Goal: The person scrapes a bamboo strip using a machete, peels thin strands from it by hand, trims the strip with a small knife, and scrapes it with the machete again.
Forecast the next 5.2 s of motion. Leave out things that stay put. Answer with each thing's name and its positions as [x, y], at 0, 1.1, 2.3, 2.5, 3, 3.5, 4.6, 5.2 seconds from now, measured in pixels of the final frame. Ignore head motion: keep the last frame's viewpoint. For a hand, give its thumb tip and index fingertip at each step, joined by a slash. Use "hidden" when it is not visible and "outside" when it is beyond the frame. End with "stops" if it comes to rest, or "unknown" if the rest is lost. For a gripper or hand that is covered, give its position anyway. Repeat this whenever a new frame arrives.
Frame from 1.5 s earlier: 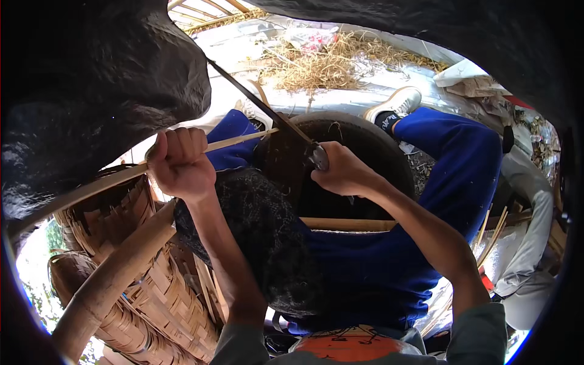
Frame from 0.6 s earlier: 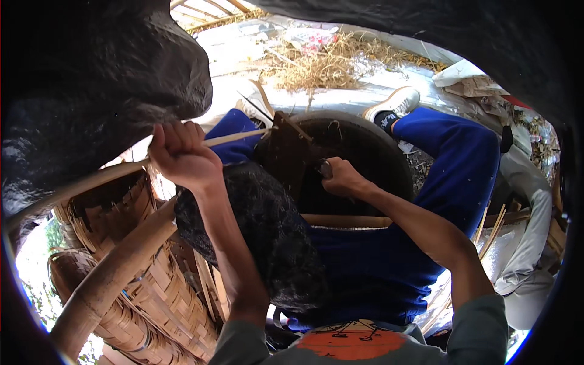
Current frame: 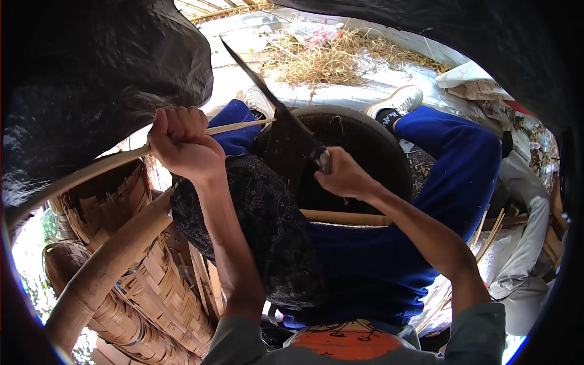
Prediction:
machete with metal handle: [285, 115] [284, 119] [289, 121] [286, 115] [292, 129] [285, 113] [271, 132] [290, 124]
left hand: [155, 111]/[173, 142] [146, 118]/[167, 145] [155, 118]/[174, 145] [153, 119]/[172, 148] [160, 119]/[181, 146] [154, 123]/[172, 150] [160, 126]/[177, 154] [159, 129]/[177, 157]
right hand: [322, 174]/[325, 170] [320, 173]/[320, 166] [323, 169]/[325, 162] [321, 173]/[322, 166] [328, 168]/[328, 161] [324, 165]/[325, 158] [307, 187]/[306, 181] [324, 174]/[325, 161]

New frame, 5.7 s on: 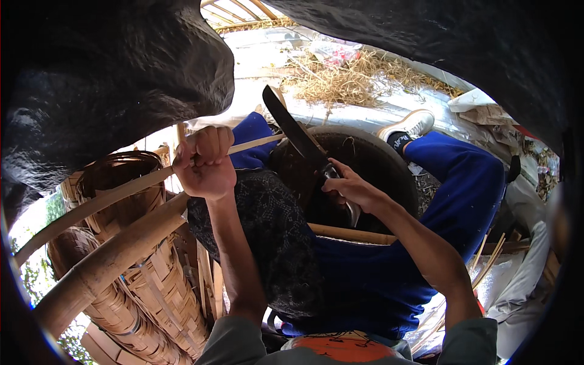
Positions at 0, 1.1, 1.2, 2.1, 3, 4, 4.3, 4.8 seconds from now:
long thin bamboo strip: [164, 173] [175, 170] [177, 169] [175, 171] [198, 170] [189, 172] [194, 169] [197, 174]
machete with metal handle: [308, 150] [303, 166] [300, 163] [315, 144] [313, 167] [299, 163] [300, 148] [305, 161]
left hand: [180, 146]/[200, 165] [206, 133]/[215, 159] [205, 132]/[214, 159] [204, 139]/[208, 165] [231, 146]/[231, 172] [224, 150]/[225, 174] [227, 148]/[229, 171] [234, 152]/[232, 175]
right hand: [321, 187]/[320, 170] [318, 205]/[313, 190] [318, 208]/[312, 192] [332, 195]/[330, 166] [345, 215]/[334, 192] [333, 206]/[328, 186] [331, 202]/[329, 176] [339, 203]/[337, 174]

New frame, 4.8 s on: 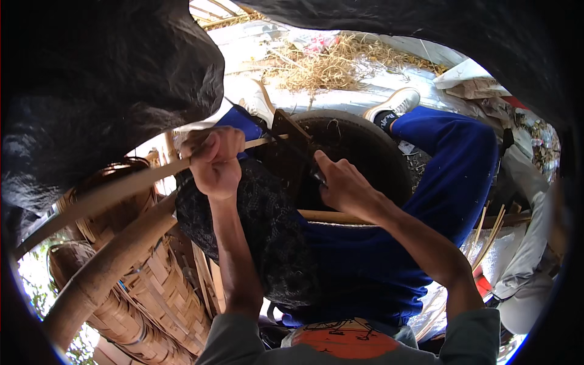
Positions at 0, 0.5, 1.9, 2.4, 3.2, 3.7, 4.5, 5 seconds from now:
long thin bamboo strip: [175, 166] [174, 161] [181, 165] [175, 159] [156, 176] [158, 167] [165, 167] [161, 148]
machete with metal handle: [287, 148] [280, 138] [292, 140] [283, 127] [299, 123] [294, 124] [279, 138] [277, 120]
left hand: [208, 140]/[211, 165] [198, 136]/[207, 162] [214, 138]/[213, 161] [204, 132]/[209, 158] [160, 142]/[184, 168] [166, 133]/[191, 163] [169, 129]/[190, 158] [171, 112]/[190, 144]
right hand: [326, 187]/[321, 158] [319, 186]/[314, 153] [324, 179]/[320, 153] [322, 180]/[321, 156] [327, 172]/[328, 148] [325, 174]/[326, 149] [320, 184]/[317, 159] [318, 180]/[317, 154]

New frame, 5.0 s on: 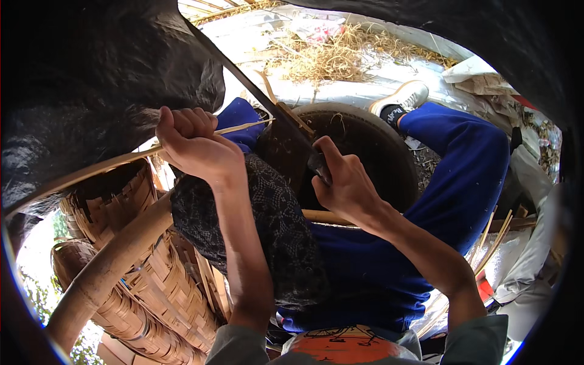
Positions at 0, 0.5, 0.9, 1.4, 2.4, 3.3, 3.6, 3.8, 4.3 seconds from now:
long thin bamboo strip: [153, 151] [149, 157] [144, 159] [156, 141] [151, 143] [152, 139] [151, 147] [155, 149] [146, 154]
machete with metal handle: [278, 115] [277, 124] [266, 127] [278, 131] [274, 109] [299, 128] [280, 117] [289, 118] [300, 114]
left hand: [162, 112]/[183, 145] [156, 121]/[177, 148] [144, 126]/[172, 149] [158, 114]/[183, 142] [158, 110]/[179, 137] [158, 109]/[181, 138] [155, 113]/[177, 139] [154, 118]/[176, 143] [152, 124]/[175, 148]
right hand: [322, 179]/[321, 152] [321, 187]/[318, 160] [307, 191]/[306, 166] [318, 182]/[316, 154] [312, 174]/[313, 145] [326, 171]/[325, 150] [318, 174]/[317, 153] [323, 169]/[322, 149] [333, 163]/[333, 145]

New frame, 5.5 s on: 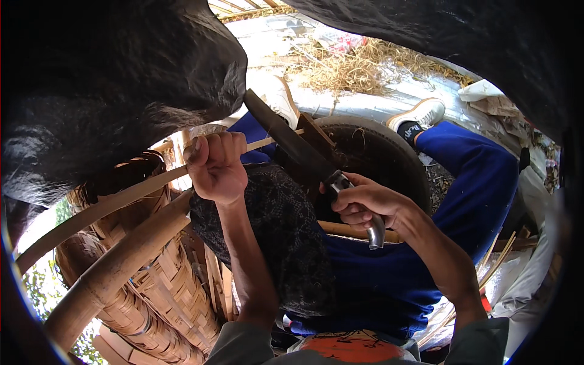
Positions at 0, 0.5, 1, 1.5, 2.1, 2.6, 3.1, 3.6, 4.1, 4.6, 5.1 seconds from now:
long thin bamboo strip: [178, 172] [180, 172] [169, 186] [196, 257] [225, 227] [255, 267] [290, 289] [295, 283] [216, 267] [291, 281] [296, 279]
machete with metal handle: [310, 159] [320, 151] [339, 138] [381, 140] [436, 118] [415, 132] [381, 170] [361, 195] [370, 270] [306, 290] [296, 301]
left hand: [193, 144]/[211, 169] [208, 138]/[219, 167] [187, 158]/[206, 180] [203, 236]/[244, 244] [332, 239]/[335, 199] outside [303, 277]/[299, 262] [299, 270]/[298, 265] [214, 262]/[215, 256] [295, 275]/[294, 265] [305, 261]/[303, 255]
right hand: [336, 206]/[326, 191] [342, 203]/[331, 190] [351, 199]/[346, 178] [366, 164]/[369, 162] [412, 124]/[415, 124] [391, 141]/[393, 140] [352, 190]/[363, 173] [341, 220]/[354, 203] [416, 291]/[427, 278] [338, 296]/[330, 287] [332, 298]/[326, 290]

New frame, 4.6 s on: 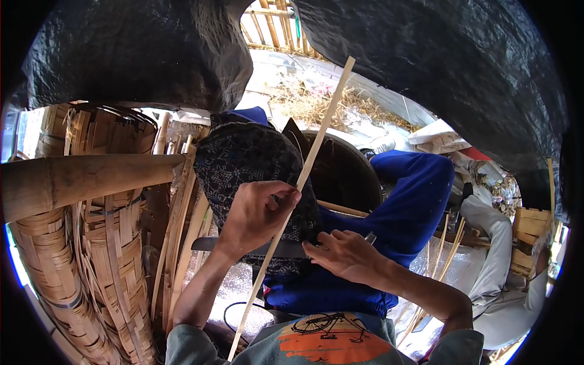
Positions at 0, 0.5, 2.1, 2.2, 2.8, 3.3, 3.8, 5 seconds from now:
long thin bamboo strip: [289, 210] [288, 218] [302, 206] [305, 204] [305, 206] [303, 202] [300, 206] [293, 206]
left hand: [297, 196]/[293, 194] [302, 194]/[298, 191] [308, 195]/[309, 194] [311, 196]/[310, 196] [303, 214]/[302, 215] [297, 217]/[301, 215] [294, 224]/[295, 222] [292, 220]/[291, 217]
right hand: [318, 260]/[311, 246] [321, 238]/[321, 220] [347, 171]/[350, 149] [331, 166]/[329, 155] [387, 79]/[372, 93] [348, 122]/[344, 124] [337, 129]/[340, 134] [326, 120]/[321, 122]

